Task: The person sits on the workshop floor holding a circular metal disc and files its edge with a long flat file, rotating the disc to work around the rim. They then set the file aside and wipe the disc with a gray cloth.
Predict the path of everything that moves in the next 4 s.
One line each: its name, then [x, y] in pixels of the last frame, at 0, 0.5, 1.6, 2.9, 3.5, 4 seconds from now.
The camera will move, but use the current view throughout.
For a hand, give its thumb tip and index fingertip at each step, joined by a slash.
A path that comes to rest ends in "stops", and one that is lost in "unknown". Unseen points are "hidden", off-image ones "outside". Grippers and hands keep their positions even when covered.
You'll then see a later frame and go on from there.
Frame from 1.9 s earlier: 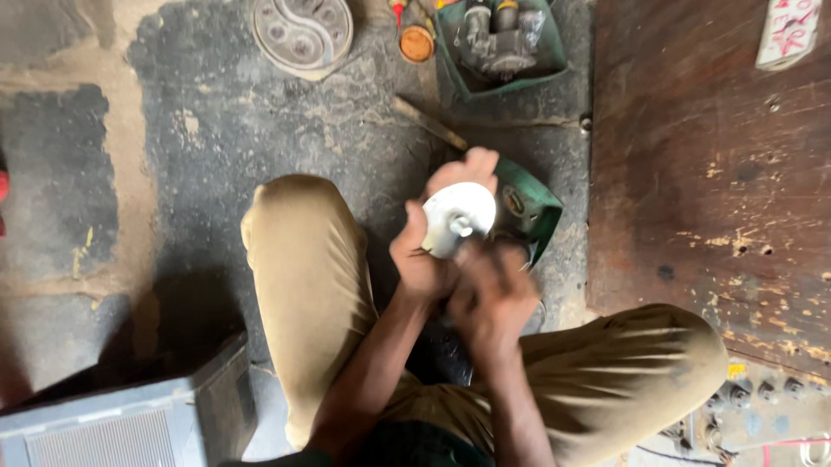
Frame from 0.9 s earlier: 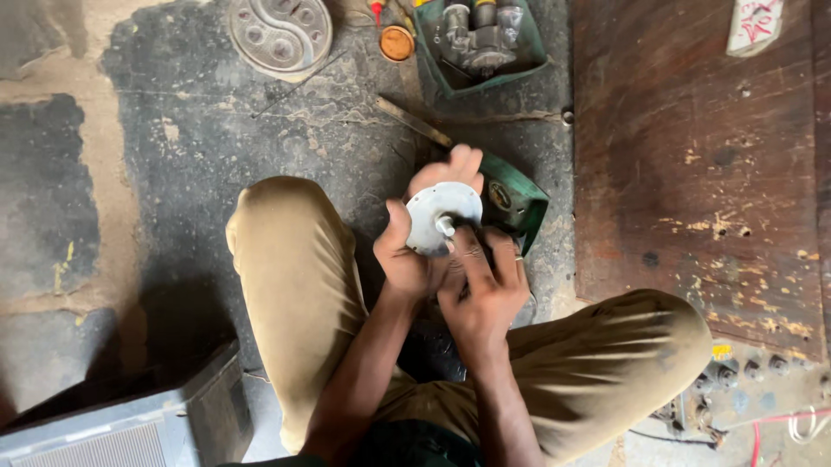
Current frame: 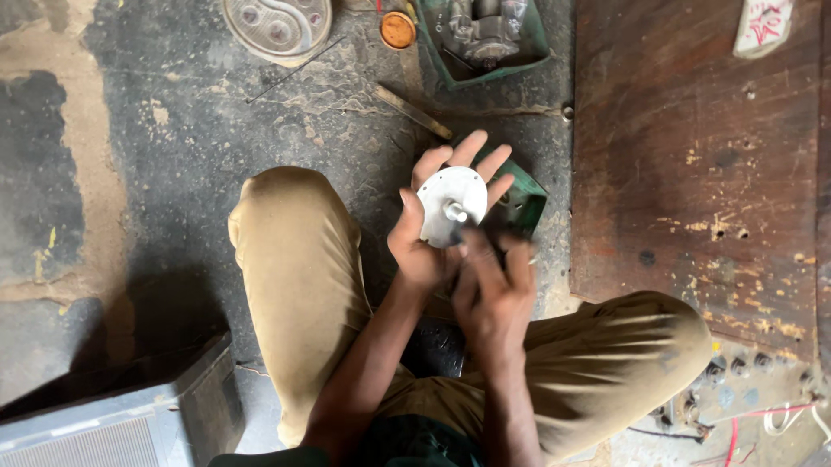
round metal disc with center stud: [452, 208] [463, 212] [478, 221] [462, 213] [455, 213] [457, 219]
dark gray cloth: [473, 241] [483, 227] [514, 215] [484, 229] [470, 240] [480, 236]
left hand: [399, 196]/[453, 154] [422, 197]/[477, 176] [446, 177]/[514, 173] [440, 220]/[452, 183] [433, 220]/[449, 185] [446, 224]/[454, 194]
right hand: [477, 250]/[471, 228] [482, 233]/[478, 219] [493, 217]/[501, 195] [480, 233]/[478, 221] [475, 240]/[469, 222] [477, 233]/[479, 219]

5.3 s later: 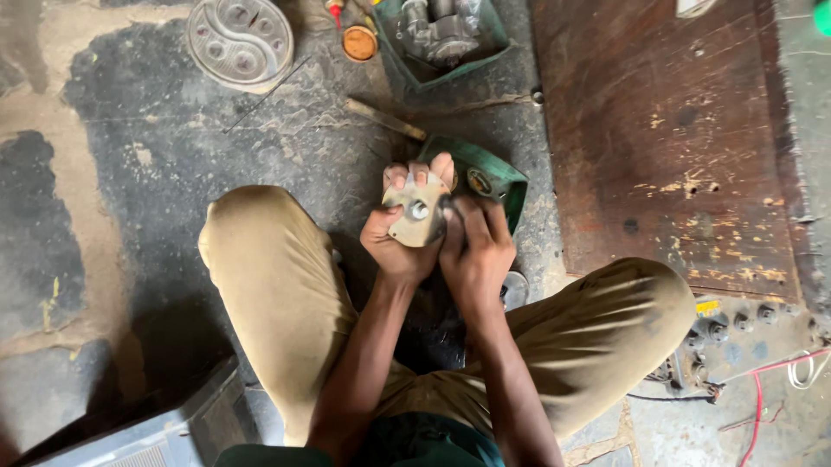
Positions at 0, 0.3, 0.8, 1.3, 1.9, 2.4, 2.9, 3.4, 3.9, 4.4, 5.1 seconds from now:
round metal disc with center stud: [417, 210] [412, 212] [415, 211] [422, 217] [458, 227] [429, 210] [418, 212] [412, 212] [411, 208] stops
dark gray cloth: [451, 211] [436, 233] [447, 218] [463, 216] [485, 195] [464, 206] [448, 216] [447, 223] [428, 227] [439, 220] [433, 230]
left hand: [394, 213]/[399, 188] [388, 215]/[394, 191] [397, 221]/[408, 189] [406, 224]/[416, 197] [447, 207]/[480, 159] [383, 205]/[421, 184] [390, 217]/[408, 191] [385, 214]/[402, 185] [381, 210]/[395, 166] [381, 211]/[399, 164] [384, 214]/[407, 175]
right hand: [454, 222]/[453, 207] [445, 239]/[442, 223] [448, 226]/[438, 198] [462, 205]/[465, 188] [475, 197]/[475, 177] [467, 210]/[468, 192] [454, 225]/[445, 208] [460, 227]/[443, 214] [438, 244]/[425, 224] [438, 245]/[429, 215] [436, 248]/[425, 214]

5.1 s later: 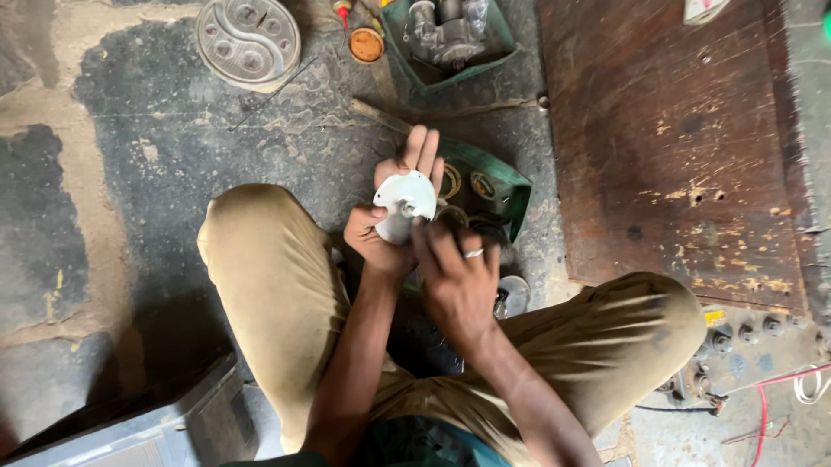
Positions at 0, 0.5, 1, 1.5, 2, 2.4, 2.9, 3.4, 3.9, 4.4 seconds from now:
round metal disc with center stud: [405, 206] [401, 210] [400, 204] [447, 202] [432, 195] [403, 193] [411, 198] stops
dark gray cloth: [430, 231] [429, 225] [429, 227] [479, 196] [460, 184] [436, 203] [440, 224] [434, 225] [447, 214] [443, 210]
left hand: [380, 213]/[404, 175] [373, 218]/[387, 181] [367, 208]/[376, 165] [429, 220]/[440, 162] [385, 170]/[419, 144] [379, 195]/[377, 160] [388, 208]/[402, 168] [383, 202]/[397, 173] [389, 200]/[404, 163] [384, 199]/[415, 158]
right hand: [433, 250]/[422, 215] [442, 258]/[422, 222] [435, 258]/[415, 218] [486, 210]/[476, 174] [461, 197]/[450, 163] [435, 234]/[422, 200] [450, 254]/[429, 214] [454, 251]/[421, 219] [451, 236]/[430, 208] [455, 240]/[430, 210]

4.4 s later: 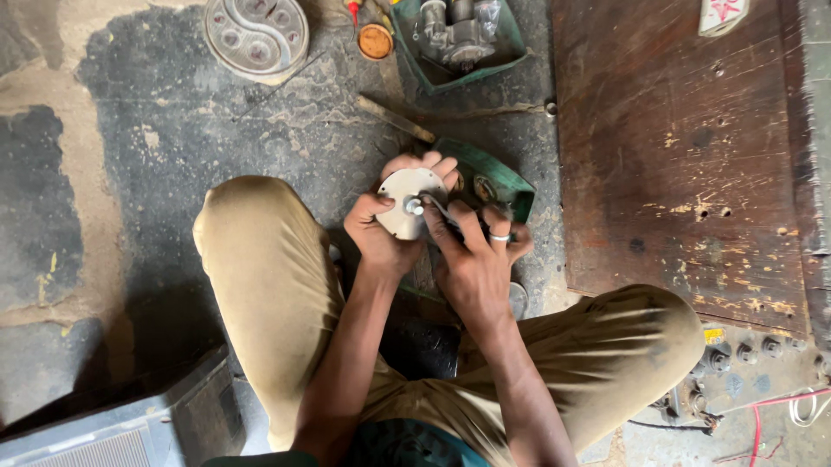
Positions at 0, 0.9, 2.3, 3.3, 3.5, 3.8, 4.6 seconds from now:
round metal disc with center stud: [410, 204] [416, 203] [411, 200] [440, 211] [444, 207] [449, 211] [460, 221]
dark gray cloth: [441, 214] [455, 214] [472, 261] [472, 250] [447, 248] [444, 246] [438, 250]
left hand: [380, 200]/[414, 159] [384, 202]/[415, 165] [376, 195]/[406, 149] [420, 183]/[458, 163] [436, 188]/[467, 180] [456, 202]/[473, 201] [453, 198]/[472, 200]
right hand: [451, 245]/[428, 213] [466, 251]/[437, 204] [501, 230]/[507, 194] [482, 236]/[476, 216] [458, 237]/[453, 214] [448, 237]/[455, 217] [448, 259]/[452, 235]

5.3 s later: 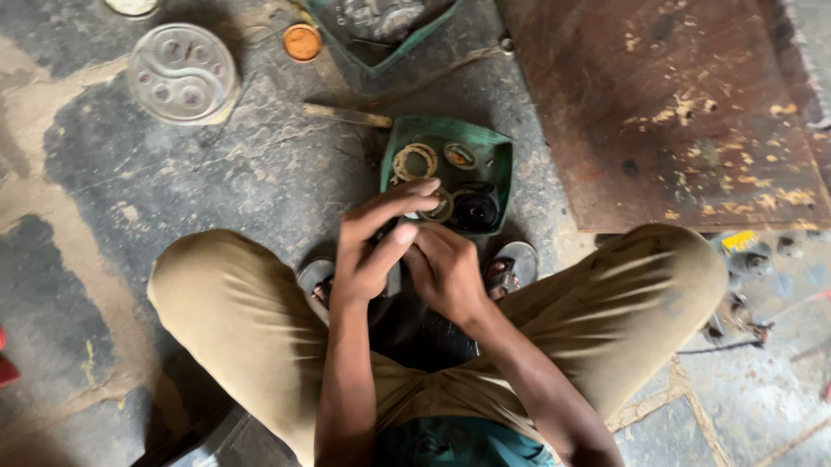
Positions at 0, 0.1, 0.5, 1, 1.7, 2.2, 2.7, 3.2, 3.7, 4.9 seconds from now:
round metal disc with center stud: [408, 218] [396, 215] [356, 204] [362, 199] [343, 214] [381, 208] [419, 196] [359, 206] [352, 205] [341, 205]
dark gray cloth: [396, 266] [400, 257] [442, 234] [399, 248] [401, 249] [440, 199] [434, 257] [451, 198] [417, 231] [408, 210]
left hand: [411, 229]/[427, 202] [413, 208]/[425, 195] [304, 187]/[344, 156] [315, 187]/[365, 160] [285, 209]/[323, 167] [329, 194]/[393, 149] [388, 209]/[392, 152] [288, 210]/[358, 164] [301, 213]/[353, 153] [298, 202]/[344, 154]
right hand: [412, 248]/[413, 236] [419, 248]/[411, 226] [457, 214]/[452, 212] [366, 312]/[374, 247] [373, 305]/[381, 272] [386, 263]/[403, 215] [458, 211]/[436, 215] [428, 252]/[419, 229] [415, 268]/[391, 239] [407, 236]/[383, 219]

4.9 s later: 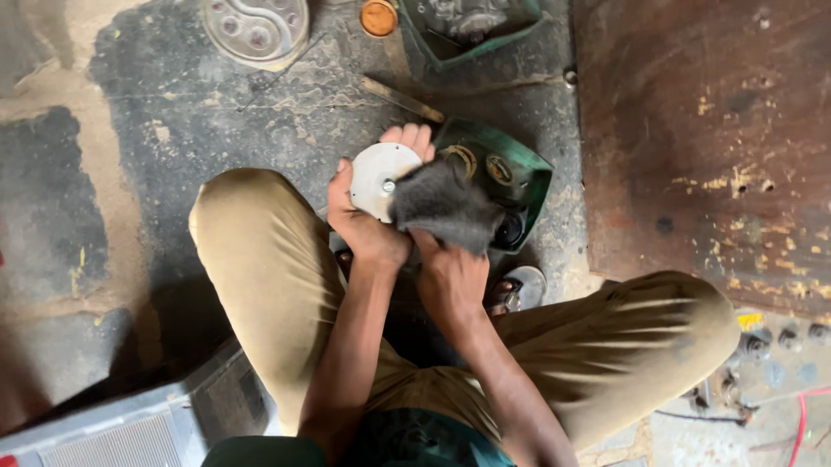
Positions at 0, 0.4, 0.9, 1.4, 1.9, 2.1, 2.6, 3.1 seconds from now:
round metal disc with center stud: [387, 183] [400, 183] [395, 182] [419, 195] [416, 198] [417, 196] [413, 185] [433, 196]
dark gray cloth: [445, 206] [461, 196] [453, 198] [478, 201] [479, 199] [482, 195] [478, 212] [502, 202]
left hand: [347, 168]/[405, 134] [355, 165]/[413, 133] [351, 164]/[408, 126] [391, 164]/[449, 143] [392, 163]/[446, 149] [388, 167]/[441, 145] [385, 161]/[445, 141] [410, 173]/[469, 149]
right hand: [437, 230]/[419, 208] [444, 229]/[432, 209] [443, 238]/[435, 209] [461, 233]/[442, 204] [473, 230]/[449, 206] [467, 232]/[450, 208] [471, 247]/[458, 228] [469, 242]/[468, 224]

